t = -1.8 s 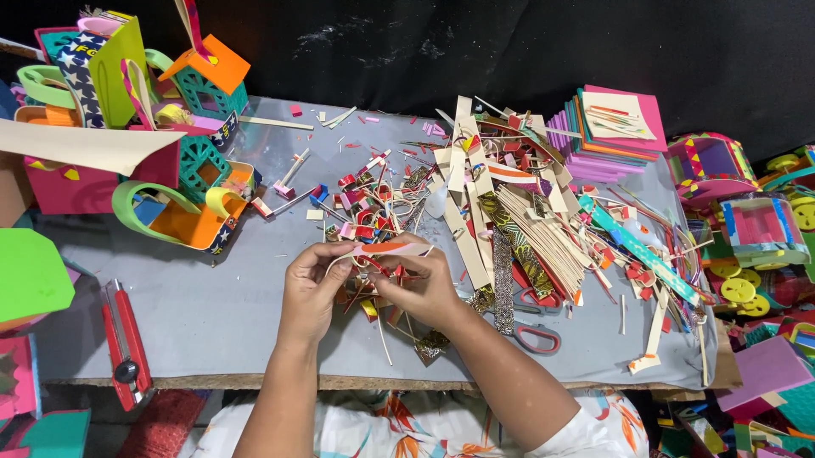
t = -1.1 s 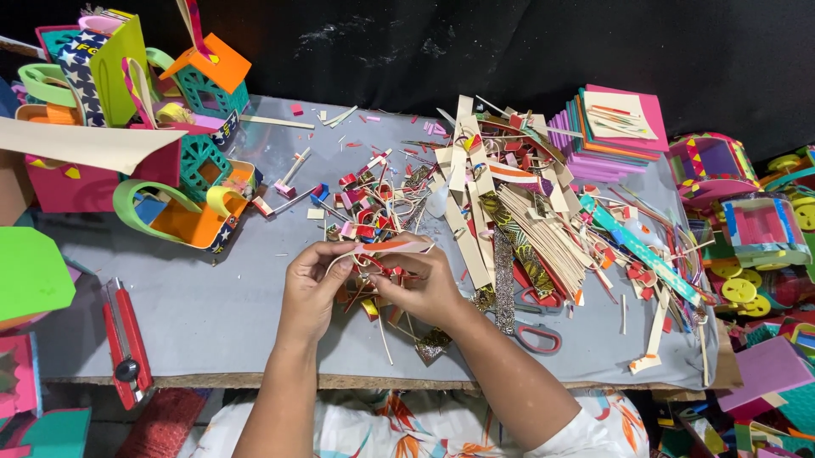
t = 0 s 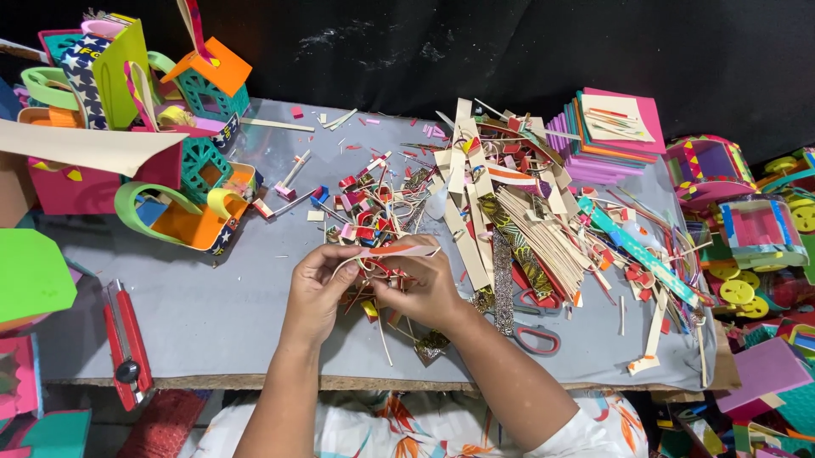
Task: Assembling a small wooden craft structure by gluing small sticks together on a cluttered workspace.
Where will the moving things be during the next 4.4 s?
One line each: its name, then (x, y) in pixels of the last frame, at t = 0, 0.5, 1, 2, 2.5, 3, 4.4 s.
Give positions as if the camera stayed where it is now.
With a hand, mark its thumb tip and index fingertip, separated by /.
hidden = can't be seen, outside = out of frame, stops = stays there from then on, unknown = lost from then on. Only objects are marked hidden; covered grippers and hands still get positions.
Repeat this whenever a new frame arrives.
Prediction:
orange and white patterned strip: (397, 252) (401, 256) (396, 253) (401, 255) (392, 248) (394, 247) (531, 112)
left hand: (356, 262)/(356, 250) (359, 264)/(359, 252) (357, 263)/(355, 252) (361, 265)/(359, 253) (350, 261)/(349, 250) (356, 259)/(356, 249) (282, 239)/(281, 228)
right hand: (370, 276)/(376, 272) (373, 277)/(378, 273) (372, 277)/(378, 269) (375, 277)/(379, 271) (371, 279)/(379, 270) (376, 270)/(382, 264) (588, 127)/(615, 102)

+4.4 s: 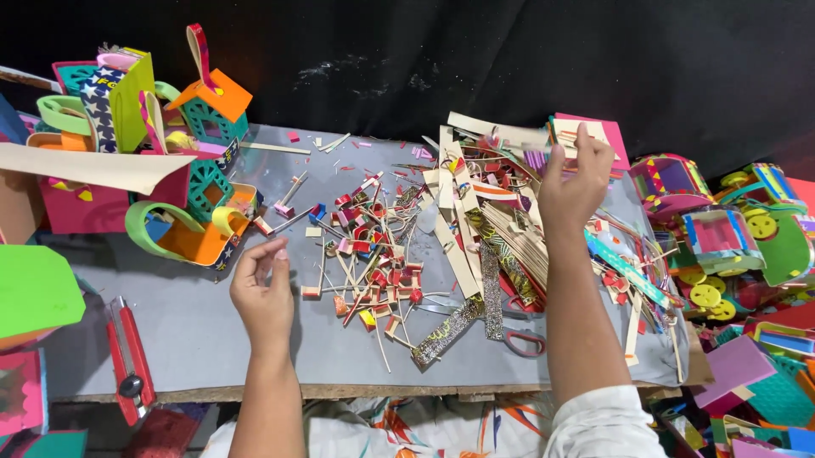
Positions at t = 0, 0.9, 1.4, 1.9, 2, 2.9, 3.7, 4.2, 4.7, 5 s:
wide beige strip with loop: (455, 253) (455, 253) (410, 257) (324, 255) (319, 255) (263, 267) (288, 256) (255, 255) stops
small red piece on a thin stick: hidden hidden hidden hidden hidden hidden (390, 394) (380, 391) (384, 342) (384, 301)
left hand: (283, 253)/(282, 242) (287, 250)/(286, 240) (326, 259)/(332, 246) (292, 250)/(291, 251) (304, 252)/(300, 245) (229, 254)/(256, 249) (266, 253)/(276, 252) (234, 257)/(244, 255) stops
right hand: (559, 146)/(581, 125) (511, 246)/(515, 228) (414, 249)/(408, 248) (378, 275)/(377, 256) (374, 276)/(374, 258) (421, 298)/(408, 288) (412, 254)/(409, 240) (383, 377)/(373, 382) (383, 348)/(383, 344) (413, 318)/(401, 312)

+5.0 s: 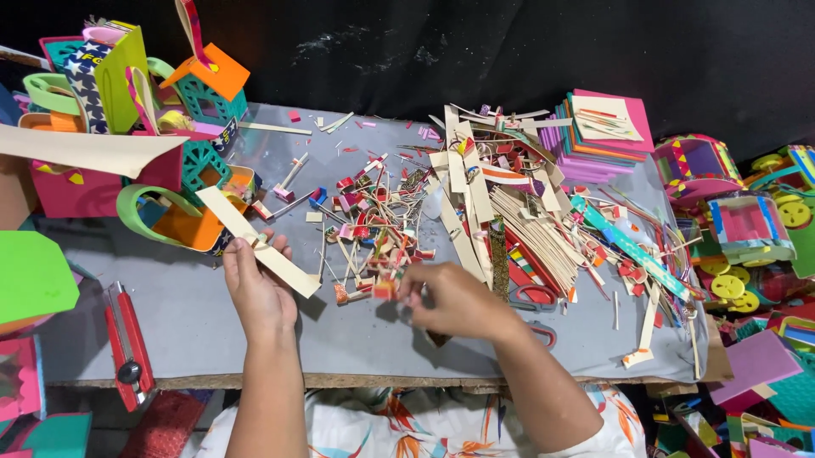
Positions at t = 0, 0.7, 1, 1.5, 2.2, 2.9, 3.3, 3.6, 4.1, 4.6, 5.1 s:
wide beige strip with loop: (259, 242) (313, 256) (328, 263) (317, 262) (303, 255) (351, 240) stops
small red piece on a thin stick: (386, 289) (380, 217) (390, 227) (403, 232) (361, 296) (365, 259) (367, 255) (364, 256) (364, 257) (362, 259) (358, 259)
left hand: (237, 241)/(246, 239) (326, 244)/(325, 233) (367, 264)/(353, 247) (341, 254)/(338, 235) (278, 242)/(311, 233) (356, 255)/(370, 247) (345, 255)/(357, 227) (346, 254)/(353, 245) (339, 252)/(354, 230) (335, 255)/(349, 236) (345, 248)/(363, 224)
right hand: (416, 307)/(404, 301) (391, 250)/(388, 238) (378, 259)/(378, 250) (410, 231)/(401, 217) (368, 298)/(354, 287) (377, 260)/(369, 251) (375, 256)/(365, 252) (371, 255)/(368, 254) (375, 256)/(371, 256) (374, 258)/(370, 258) (372, 261)/(368, 268)

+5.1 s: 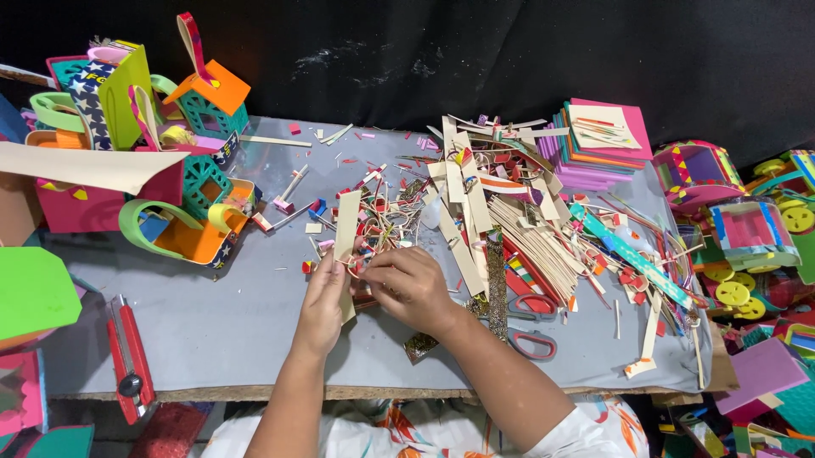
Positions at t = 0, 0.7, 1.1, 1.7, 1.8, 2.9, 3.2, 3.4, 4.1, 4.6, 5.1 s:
wide beige strip with loop: (345, 253) (314, 252) (321, 254) (312, 251) (310, 251) (333, 251) stops
small red piece on a thin stick: (355, 271) (328, 265) (332, 268) (323, 264) (322, 264) (356, 276) stops
small white glue bottle: (430, 215) (430, 215) (432, 210) (462, 204) (465, 202) (421, 233) stops
left hand: (342, 260)/(361, 235) (309, 257)/(327, 234) (317, 258)/(336, 235) (308, 252)/(326, 236) (308, 252)/(326, 238) (322, 265)/(344, 246) stops
right hand: (369, 273)/(365, 279) (428, 225)/(455, 194) (432, 220)/(437, 206) (461, 207)/(462, 194) (461, 207)/(462, 195) (419, 232)/(420, 227) (421, 232)/(422, 227) (421, 233)/(421, 228) (420, 236)/(420, 232) stops

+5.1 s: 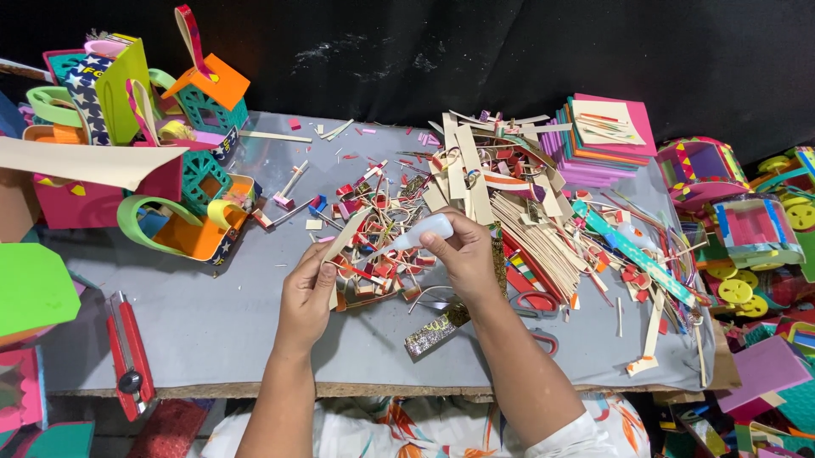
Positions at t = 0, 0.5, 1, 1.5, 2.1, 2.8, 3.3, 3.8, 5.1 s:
wide beige strip with loop: (336, 247) (341, 249) (343, 250) (343, 251) (344, 251) (333, 241) (337, 241) (337, 238) (356, 256)
small white glue bottle: (424, 232) (431, 228) (429, 230) (428, 231) (429, 230) (445, 202) (433, 213) stops
left hand: (328, 261)/(344, 236) (331, 262)/(344, 233) (334, 263)/(346, 234) (334, 263)/(346, 234) (335, 265)/(347, 235) (324, 259)/(333, 233) (330, 258)/(339, 232) (328, 257)/(337, 233) (352, 268)/(366, 241)
right hand: (420, 233)/(420, 231) (427, 229)/(427, 231) (424, 232)/(426, 233) (425, 230)/(427, 232) (426, 230)/(428, 232) (439, 211)/(465, 200) (428, 227)/(436, 208) (444, 222)/(461, 200) (385, 283)/(386, 273)

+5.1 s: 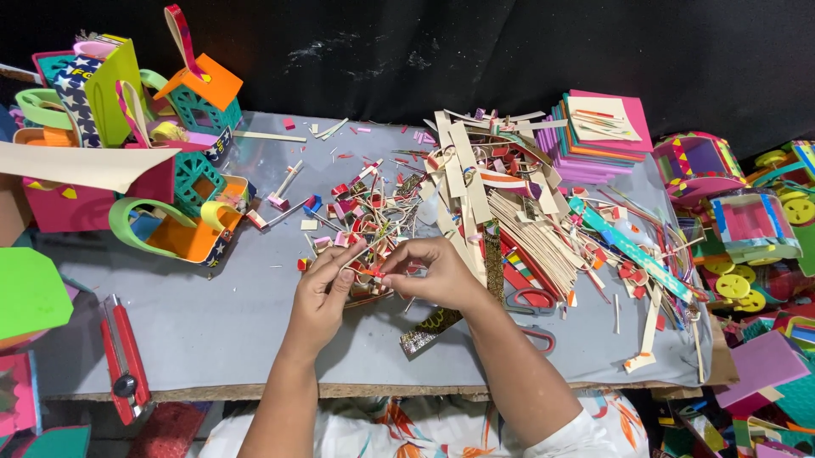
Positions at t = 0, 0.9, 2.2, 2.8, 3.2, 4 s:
right hand: (382, 282)/(382, 271) (376, 283)/(376, 276) (371, 281)/(371, 275) (371, 281)/(368, 274) stops

